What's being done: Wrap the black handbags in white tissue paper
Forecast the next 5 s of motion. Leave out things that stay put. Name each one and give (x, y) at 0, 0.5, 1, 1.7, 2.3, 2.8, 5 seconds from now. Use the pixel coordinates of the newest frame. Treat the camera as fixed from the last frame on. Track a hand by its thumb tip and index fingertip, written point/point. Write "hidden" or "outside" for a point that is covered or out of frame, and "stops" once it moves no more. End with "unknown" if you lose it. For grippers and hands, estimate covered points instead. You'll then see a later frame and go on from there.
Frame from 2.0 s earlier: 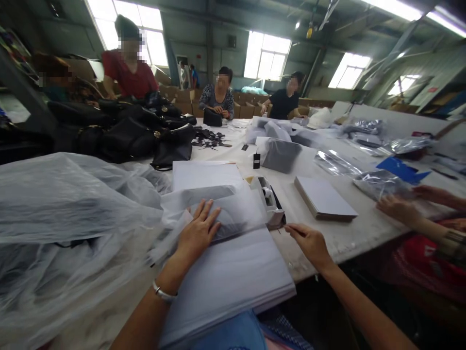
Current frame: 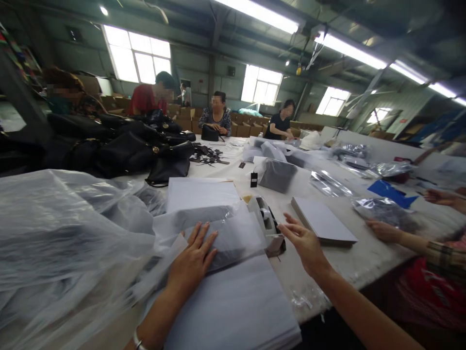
tissue-wrapped black handbag: (211, 233) (210, 232) (211, 233) (216, 242) (217, 239) (205, 235) (265, 184)
left hand: (215, 249)/(218, 232) (215, 249)/(217, 232) (209, 243)/(212, 225) (180, 233)/(180, 215) (181, 234)/(187, 217) (205, 225)/(205, 212) (112, 231)/(96, 205)
right hand: (280, 225)/(278, 226) (282, 247)/(280, 252) (290, 242)/(283, 240) (191, 233)/(198, 227) (214, 211)/(212, 203) (220, 260)/(208, 234) (230, 228)/(223, 211)

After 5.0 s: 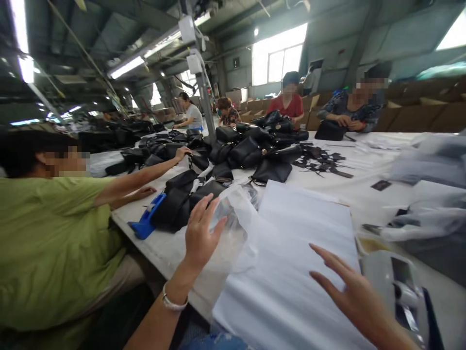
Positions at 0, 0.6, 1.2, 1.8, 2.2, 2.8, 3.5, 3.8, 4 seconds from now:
black leather handbag: (209, 194) (209, 194) (209, 194) (209, 194) (212, 188) (283, 216) (346, 309) (327, 290) (300, 267)
large translucent plastic bag: (229, 228) (212, 229) (212, 233) (225, 205) stops
left hand: (225, 219)/(222, 202) (198, 251)/(206, 238) (207, 237)/(215, 232) (202, 199)/(198, 199) (209, 187)/(201, 183) (267, 248)/(262, 219) (277, 226)/(301, 242) (255, 274)/(277, 289) (240, 260)/(251, 239)
right hand: (316, 272)/(313, 246) (223, 251)/(217, 238) (207, 296)/(197, 292) unknown

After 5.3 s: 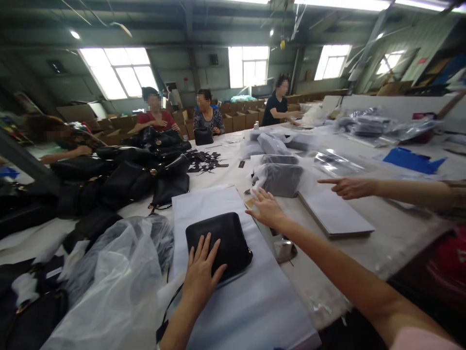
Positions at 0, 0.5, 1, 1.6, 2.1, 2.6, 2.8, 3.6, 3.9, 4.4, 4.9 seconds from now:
white tissue paper sheet: (237, 290) (237, 290) (237, 290) (237, 290) (237, 290) (237, 290) (237, 290) (204, 208) (212, 231) (214, 234) (219, 236)
left hand: (221, 262)/(220, 239) (218, 262)/(219, 240) (218, 263)/(219, 239) (220, 266)/(219, 240) (225, 264)/(220, 240) (212, 253)/(220, 239) (216, 254)/(220, 240) (189, 221)/(193, 215) (187, 247)/(193, 245) (187, 263)/(199, 252) (219, 257)/(221, 238)
right hand: (247, 210)/(250, 199) (241, 206)/(243, 203) (235, 199)/(238, 195) (211, 201)/(202, 193) (204, 198)/(199, 190) (201, 197)/(197, 191) (201, 194)/(197, 190) (208, 217)/(199, 213) (238, 224)/(223, 223) (244, 236)/(227, 235) (252, 242)/(235, 241)

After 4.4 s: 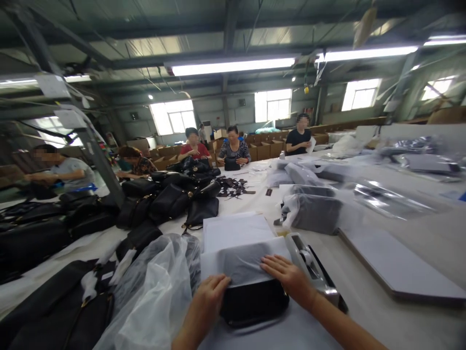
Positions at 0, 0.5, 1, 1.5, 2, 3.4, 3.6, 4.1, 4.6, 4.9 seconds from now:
white tissue paper sheet: (244, 262) (249, 267) (257, 319) (259, 335) (257, 309) (251, 281) (252, 280) (252, 282) (249, 281) (248, 277)
left hand: (220, 288)/(232, 279) (251, 289)/(254, 268) (254, 307)/(253, 282) (254, 304)/(253, 281) (253, 295)/(253, 286) (236, 274)/(241, 262) (233, 264)/(235, 249) (247, 278)/(252, 267) stops
right hand: (277, 270)/(259, 265) (287, 279)/(268, 274) outside outside (276, 289)/(276, 295) (250, 263)/(252, 263) (250, 260)/(252, 259) (271, 248)/(267, 241) (316, 272)/(315, 278) (328, 278)/(326, 278)

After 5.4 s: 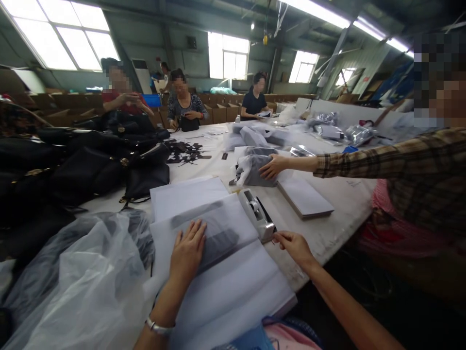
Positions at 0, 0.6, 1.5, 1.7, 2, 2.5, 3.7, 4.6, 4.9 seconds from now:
black leather handbag: (204, 235) (204, 235) (204, 235) (204, 235) (204, 235) (204, 235) (204, 240) (202, 235) (195, 204)
white tissue paper sheet: (204, 235) (203, 235) (204, 235) (203, 234) (204, 236) (204, 234) (203, 238) (202, 234) (195, 203)
left hand: (204, 237)/(207, 224) (203, 237)/(207, 224) (203, 237)/(206, 224) (203, 237)/(206, 224) (203, 237)/(206, 224) (203, 237)/(207, 224) (179, 231)/(170, 216) (190, 223)/(189, 211) (172, 225)/(154, 211)
right hand: (274, 235)/(274, 240) (232, 220)/(235, 222) (254, 199)/(255, 197) (263, 217)/(263, 223) (265, 218)/(265, 218) (272, 235)/(270, 236) (183, 230)/(181, 220) (222, 248)/(203, 232) (213, 201)/(208, 183)

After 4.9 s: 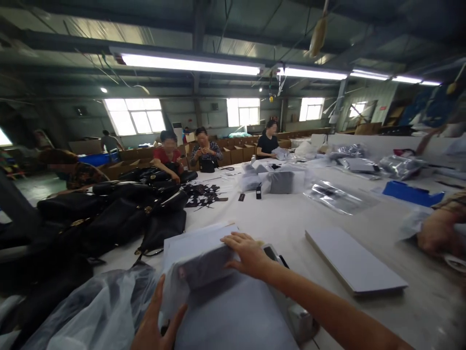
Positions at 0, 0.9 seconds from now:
black leather handbag: (205, 267) (284, 207)
white tissue paper sheet: (205, 267) (284, 206)
left hand: (176, 301)/(160, 277) (245, 272)/(242, 253)
right hand: (225, 266)/(221, 241) (291, 200)/(293, 196)

